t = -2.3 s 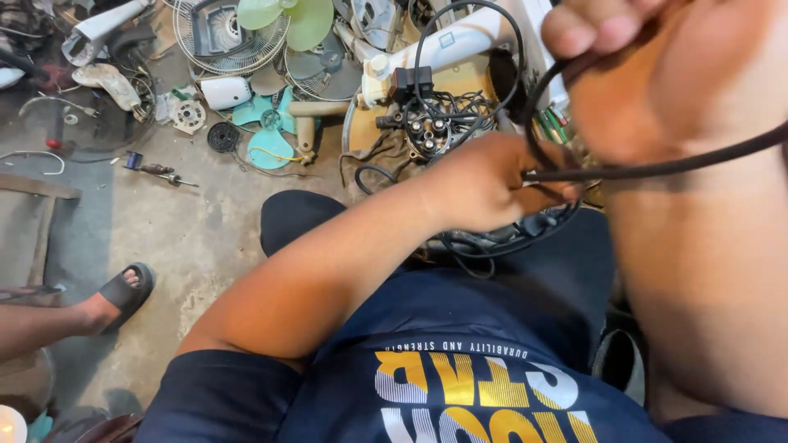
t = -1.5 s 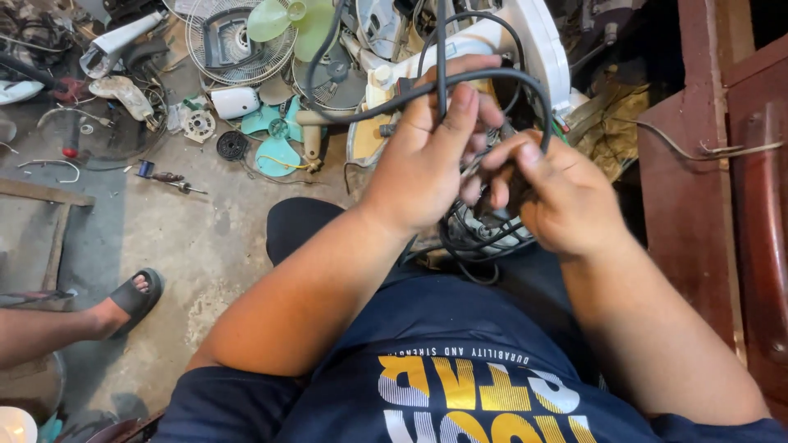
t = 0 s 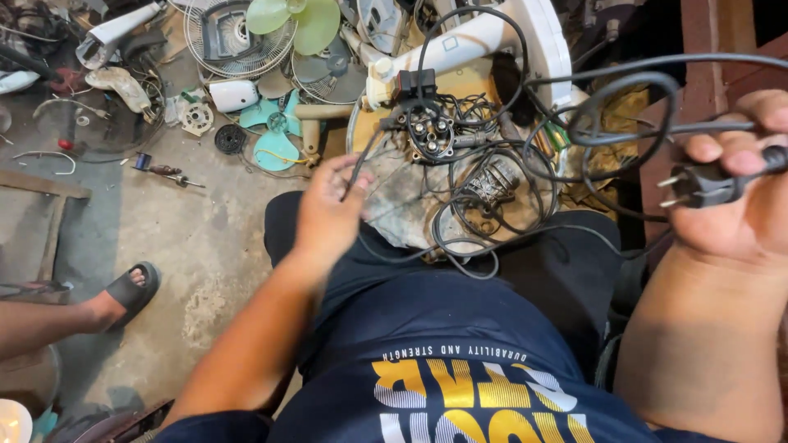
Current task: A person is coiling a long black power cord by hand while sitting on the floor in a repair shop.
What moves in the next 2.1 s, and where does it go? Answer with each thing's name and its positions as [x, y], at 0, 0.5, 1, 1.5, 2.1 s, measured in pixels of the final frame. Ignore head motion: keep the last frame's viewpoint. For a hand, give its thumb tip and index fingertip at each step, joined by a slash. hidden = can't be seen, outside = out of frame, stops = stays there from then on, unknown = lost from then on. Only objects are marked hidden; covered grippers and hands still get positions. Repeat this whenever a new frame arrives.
long black power cord with plug: [628, 129] [590, 137] [541, 163] [546, 170] [547, 159]
left hand: [365, 183]/[356, 158] [131, 180]/[124, 134] [375, 170]/[362, 142] [412, 144]/[410, 136] [157, 159]/[125, 142]
right hand: outside [780, 129]/[756, 137] [718, 124]/[664, 167] [739, 140]/[679, 182] [754, 164]/[733, 175]

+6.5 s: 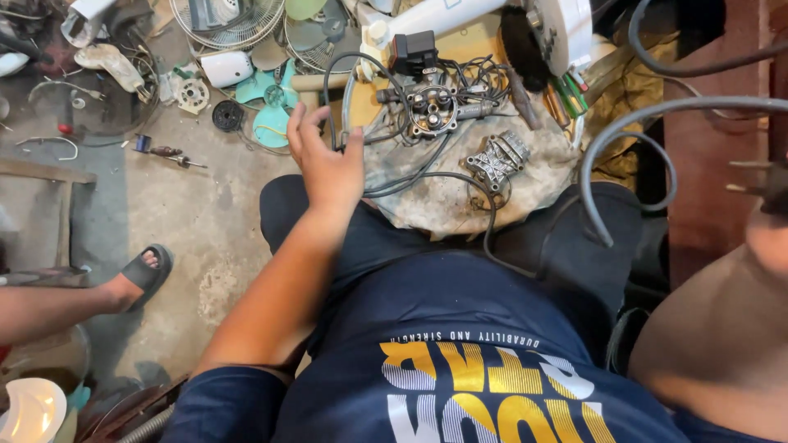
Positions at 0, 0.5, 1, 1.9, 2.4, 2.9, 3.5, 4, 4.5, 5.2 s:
long black power cord with plug: hidden [635, 114] [628, 120] [547, 139] [618, 122] [621, 139] [630, 191] [578, 188] [570, 212] [383, 183]
left hand: [356, 132]/[324, 113] [370, 182]/[353, 151] [397, 184]/[398, 172] [456, 203]/[448, 158] [486, 207]/[466, 159] [401, 188]/[400, 170] [434, 189]/[420, 137] [631, 115]/[601, 34] [538, 225]/[509, 218] [570, 283]/[585, 276]

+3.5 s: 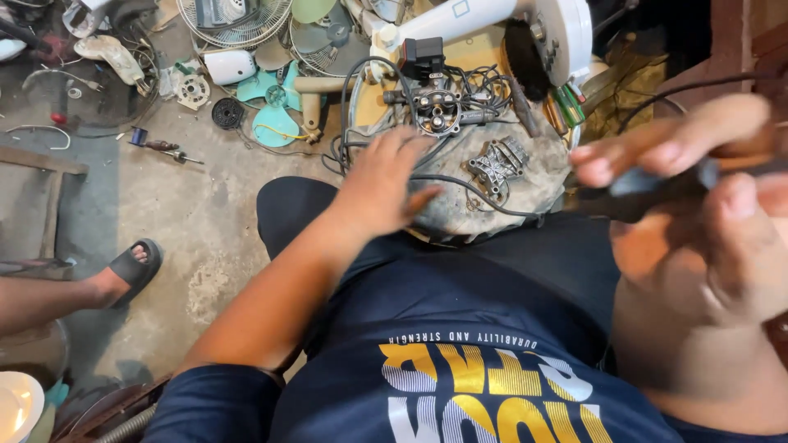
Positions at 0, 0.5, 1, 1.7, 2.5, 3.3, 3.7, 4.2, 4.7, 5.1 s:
long black power cord with plug: [646, 185] [613, 170] [576, 211] [399, 175] [558, 28] [588, 175] [552, 202] [548, 246] [538, 219] [570, 248]
left hand: [439, 189]/[428, 136] [641, 118]/[617, 40] [540, 226]/[510, 220] [581, 275]/[597, 269] [586, 282]/[589, 280] [524, 245]/[503, 241] [497, 242]/[514, 218] [523, 251]/[552, 229] [535, 196]/[538, 175] [563, 227]/[575, 201]
right hand: [748, 207]/[724, 190] [577, 248]/[561, 317] [688, 15]/[630, 25] [505, 339]/[516, 311] outside [475, 198]/[494, 200] [504, 285]/[517, 267] [551, 320]/[589, 329] [522, 273]/[550, 292] [583, 334]/[565, 304]

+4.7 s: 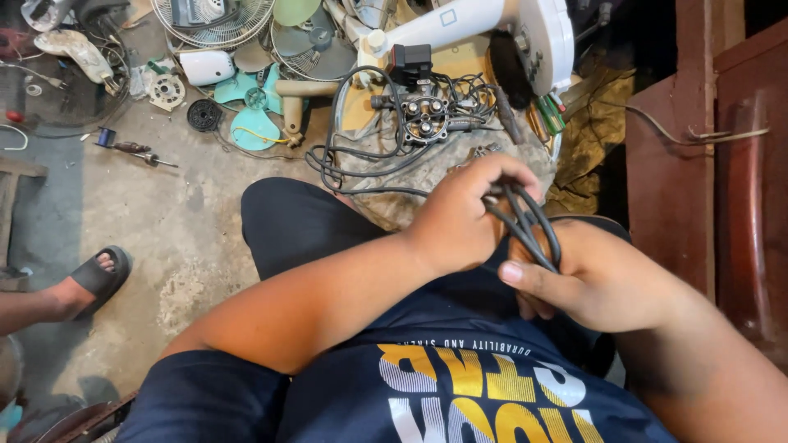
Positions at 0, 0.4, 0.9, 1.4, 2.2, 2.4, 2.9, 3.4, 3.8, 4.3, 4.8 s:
long black power cord with plug: [527, 228] [561, 255] [650, 162] [679, 135] [499, 177] [497, 183] [494, 233] [468, 254] [475, 208] [595, 175] [711, 130]
left hand: [524, 205]/[527, 185] [553, 235]/[565, 211] [573, 201]/[574, 202] [485, 227]/[458, 221] [467, 234]/[455, 230] [469, 224]/[453, 209] [447, 220]/[463, 205] [482, 216]/[509, 179] [464, 192]/[447, 188] [366, 143]/[355, 159] [288, 133]/[266, 116]
right hand: [512, 279]/[539, 297] [577, 337]/[557, 308] [745, 256]/[700, 294] [738, 136]/[761, 86] [446, 286]/[473, 238] [461, 261]/[477, 244] [479, 294]/[499, 272] [479, 354]/[485, 323] [496, 249]/[512, 250] [631, 212]/[596, 198] outside/[775, 165]

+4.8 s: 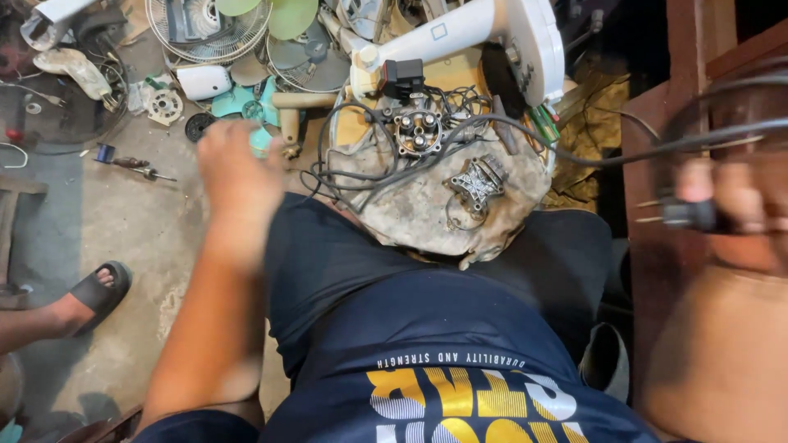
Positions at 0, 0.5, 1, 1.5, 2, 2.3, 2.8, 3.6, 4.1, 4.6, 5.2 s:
long black power cord with plug: [708, 135] [604, 137] [581, 232] [666, 89] [742, 112] [588, 79] [614, 163] [471, 197] [466, 184] [472, 185] [476, 172]
left hand: [284, 143]/[262, 127] [467, 173]/[451, 192] [360, 55]/[319, 63] [465, 199]/[448, 195] [428, 217]/[420, 199] [463, 244]/[452, 223] [374, 162]/[367, 157] [484, 196]/[501, 148] [454, 181]/[474, 148] [483, 193]/[494, 144] [471, 188]/[501, 93]
right hand: outside/[773, 172] [691, 159]/[653, 205] [659, 254]/[643, 302] [702, 224]/outside outside [637, 86]/[604, 108] [650, 229]/[665, 222] [485, 231]/[495, 257] [482, 201]/[480, 172] [493, 187]/[489, 132] [493, 183]/[484, 185]

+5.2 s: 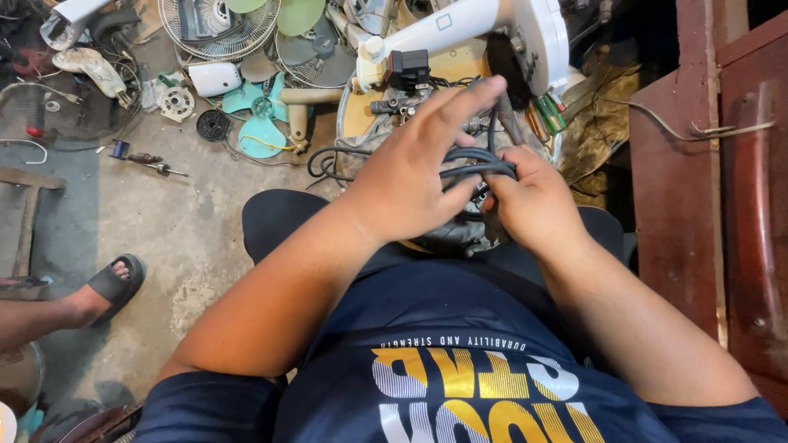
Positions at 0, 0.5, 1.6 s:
long black power cord with plug: [474, 166] [469, 153] [510, 109]
left hand: [469, 182]/[495, 85] [460, 166]/[461, 76] [470, 147]/[470, 134]
right hand: [493, 178]/[484, 180] [484, 178]/[489, 168] [539, 145]/[532, 138]

